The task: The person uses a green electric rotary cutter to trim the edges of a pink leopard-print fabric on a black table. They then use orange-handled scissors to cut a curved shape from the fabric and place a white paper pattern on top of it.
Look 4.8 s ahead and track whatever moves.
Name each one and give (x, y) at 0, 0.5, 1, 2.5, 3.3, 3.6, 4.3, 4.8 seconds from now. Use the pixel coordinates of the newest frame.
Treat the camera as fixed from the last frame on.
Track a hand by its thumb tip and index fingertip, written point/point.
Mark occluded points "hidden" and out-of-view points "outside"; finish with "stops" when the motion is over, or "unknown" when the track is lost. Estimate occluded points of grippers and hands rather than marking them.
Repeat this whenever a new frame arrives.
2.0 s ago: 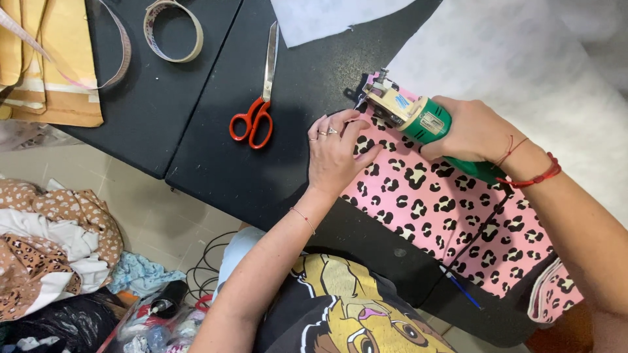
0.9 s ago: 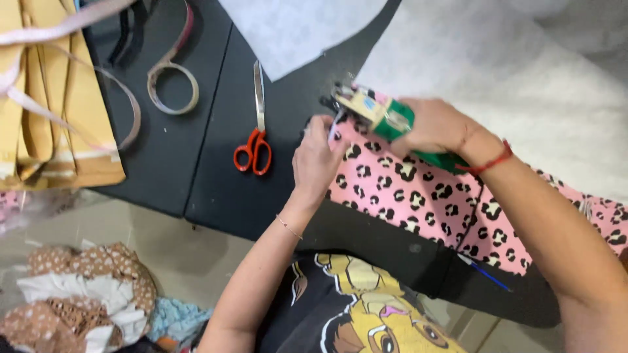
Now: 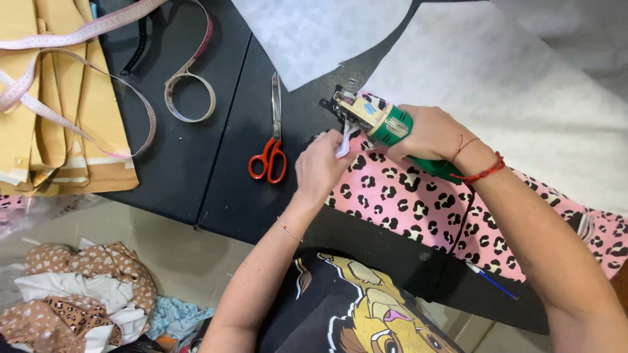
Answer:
green electric rotary cutter: (391, 126) (406, 133) (442, 162) (494, 205) (537, 262) (539, 270) stops
orange-handled scissors: (273, 139) (273, 139) (273, 139) (273, 139) (273, 139) (273, 139) (259, 120) (254, 112)
pink leopard-print fabric panel: (407, 196) (405, 198) (403, 199) (390, 189) (418, 201) (389, 199) (390, 159) (358, 133)
left hand: (353, 157)/(342, 147) (357, 137)/(345, 129) (348, 132)/(341, 135) (316, 135)/(313, 132) (306, 208)/(299, 199) (283, 220)/(278, 213) (343, 14)/(345, 2) (260, 129)/(229, 108)
right hand: (394, 159)/(392, 130) (405, 169)/(405, 141) (446, 191)/(437, 158) (477, 230)/(509, 195) (531, 272)/(587, 279) (474, 227)/(513, 219) (398, 279)/(432, 235) (387, 293)/(382, 280)

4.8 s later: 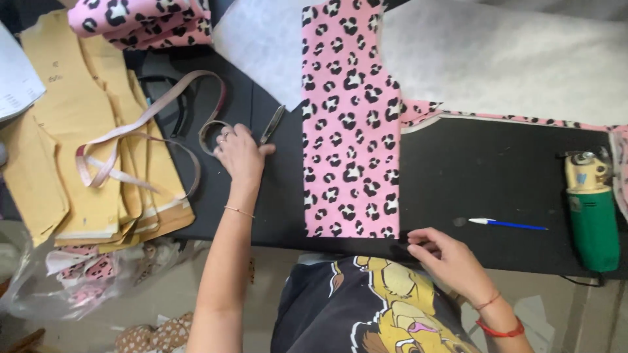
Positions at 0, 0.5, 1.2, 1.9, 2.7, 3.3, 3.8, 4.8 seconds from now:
orange-handled scissors: (265, 137) (264, 162) (441, 247) (408, 291) (402, 259) (400, 243) (400, 229) (404, 192)
pink leopard-print fabric panel: (350, 127) (351, 125) (348, 152) (348, 168) (349, 165) (348, 163) (349, 159) (347, 136)
left hand: (273, 148)/(245, 137) (258, 159)/(262, 162) (395, 244)/(399, 222) (387, 238)/(383, 235) (385, 242)/(381, 240) (381, 241)/(379, 237) (374, 236)/(374, 235) (351, 216)/(351, 215)
right hand: (412, 248)/(406, 241) (389, 244)/(380, 232) (433, 285)/(427, 262) (437, 303)/(389, 295) (429, 273)/(379, 258) (424, 253)/(378, 242) (426, 235)/(379, 232) (424, 197)/(380, 199)

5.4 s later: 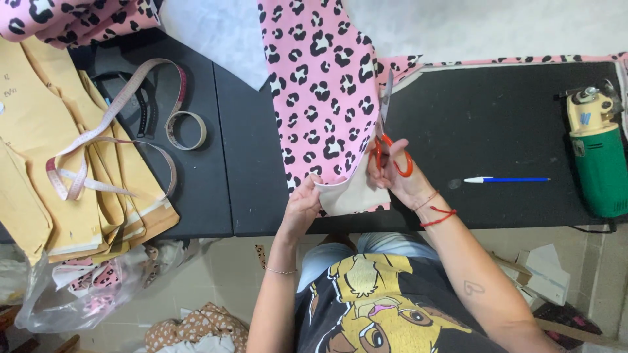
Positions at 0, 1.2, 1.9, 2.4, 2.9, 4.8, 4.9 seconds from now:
orange-handled scissors: (385, 134) (382, 92) (388, 72) (485, 70) (478, 36) stops
pink leopard-print fabric panel: (322, 103) (319, 81) (319, 91) (315, 111) (309, 93) (360, 151) (374, 164)
left hand: (320, 184)/(322, 184) (317, 183)/(320, 185) (316, 186)/(320, 186) (293, 190)/(292, 186) (333, 115)/(364, 130) (213, 199)/(220, 195) (234, 221)/(242, 215)
right hand: (405, 135)/(362, 149) (398, 80)/(360, 110) (385, 70)/(375, 89) (480, 99)/(492, 94) (369, 175)/(365, 154) unknown

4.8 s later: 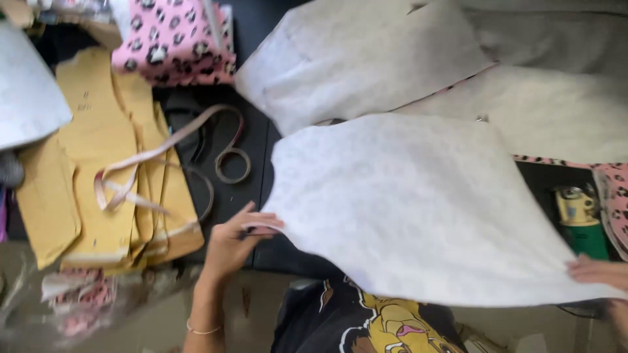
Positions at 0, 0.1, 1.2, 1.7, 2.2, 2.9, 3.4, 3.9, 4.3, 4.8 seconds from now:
green electric rotary cutter: (582, 227) (582, 227) (582, 227) (580, 230) (549, 306) (307, 311) (288, 298) (298, 279) (296, 262) (285, 240)
pink leopard-print fabric panel: (412, 208) (399, 221) (392, 208) (384, 209) (369, 222) (332, 230) (339, 220) (353, 212) (368, 206) (381, 196)
left hand: (267, 229)/(276, 226) (273, 253)/(283, 247) (289, 193)/(280, 196) (282, 225)/(274, 230) (277, 236)/(274, 233) (265, 254)/(269, 243) (262, 265)/(266, 254) (261, 262)/(264, 255) (261, 262)/(265, 254) (257, 268)/(262, 262)

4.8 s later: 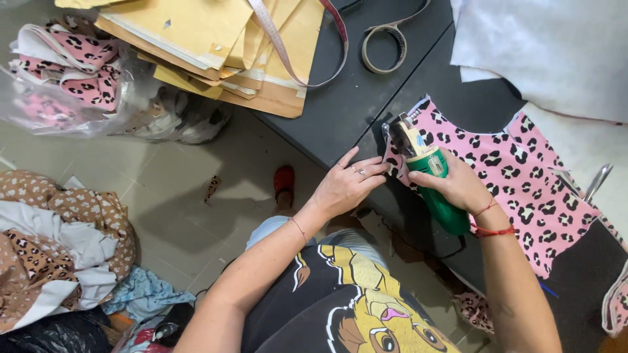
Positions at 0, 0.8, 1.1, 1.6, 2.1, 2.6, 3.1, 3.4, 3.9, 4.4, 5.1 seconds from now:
green electric rotary cutter: (430, 172) (476, 237) (539, 298) (598, 307) (591, 305) stops
pink leopard-print fabric panel: (500, 181) (473, 187) (473, 187) (473, 187) (473, 187) (473, 187) (473, 187) (473, 187) (478, 197) (472, 158) (485, 179)
white-backed leopard-print fabric panel: (549, 54) (549, 54) (549, 54) (549, 54) (575, 55) (567, 50) (527, 196) (517, 196) (529, 202) (530, 165) (547, 186)
blue pen with white cap: (548, 289) (548, 289) (548, 289) (548, 289) (548, 289) (548, 289) (548, 289) (548, 289) (566, 293) (533, 304) (522, 198)
left hand: (378, 181)/(384, 178) (121, 88)/(102, 69) (300, 89)/(305, 90) (469, 7)/outside outside outside (429, 162)/(434, 160) (426, 169)/(420, 165) (442, 177)/(406, 158) (446, 122)/(427, 91) (487, 204)/(502, 168)
right hand: (404, 179)/(421, 156) (487, 228)/(512, 216) (527, 286)/(562, 303) (588, 301)/(623, 319) outside outside (614, 264)/(621, 255) (596, 267)/(599, 258) (560, 290)/(571, 284) (542, 321)/(544, 319) (533, 188)/(520, 187)

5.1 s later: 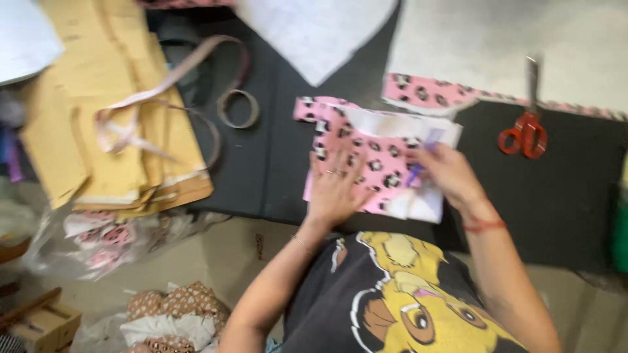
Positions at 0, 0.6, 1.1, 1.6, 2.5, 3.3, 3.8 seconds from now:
white-backed leopard-print fabric panel: (412, 147) (427, 143) stops
blue pen with white cap: (422, 159) (537, 151) (535, 183) (520, 178) (440, 233) (443, 227) (375, 174)
roll of masking tape: (237, 109) (256, 98) (398, 194) (401, 204) (380, 185) (288, 163) (248, 153)
left hand: (376, 189)/(367, 152) (263, 101)/(261, 108) (390, 203)/(386, 209) (396, 212)/(389, 221) (386, 192)/(379, 202) (310, 153)/(311, 150) (305, 153)/(291, 138)
right hand: (413, 151)/(410, 152) (476, 154)/(512, 150) (427, 168)/(449, 193) (422, 167)/(435, 195) (398, 182)/(396, 178) (404, 178)/(401, 181) (385, 170)/(392, 150)

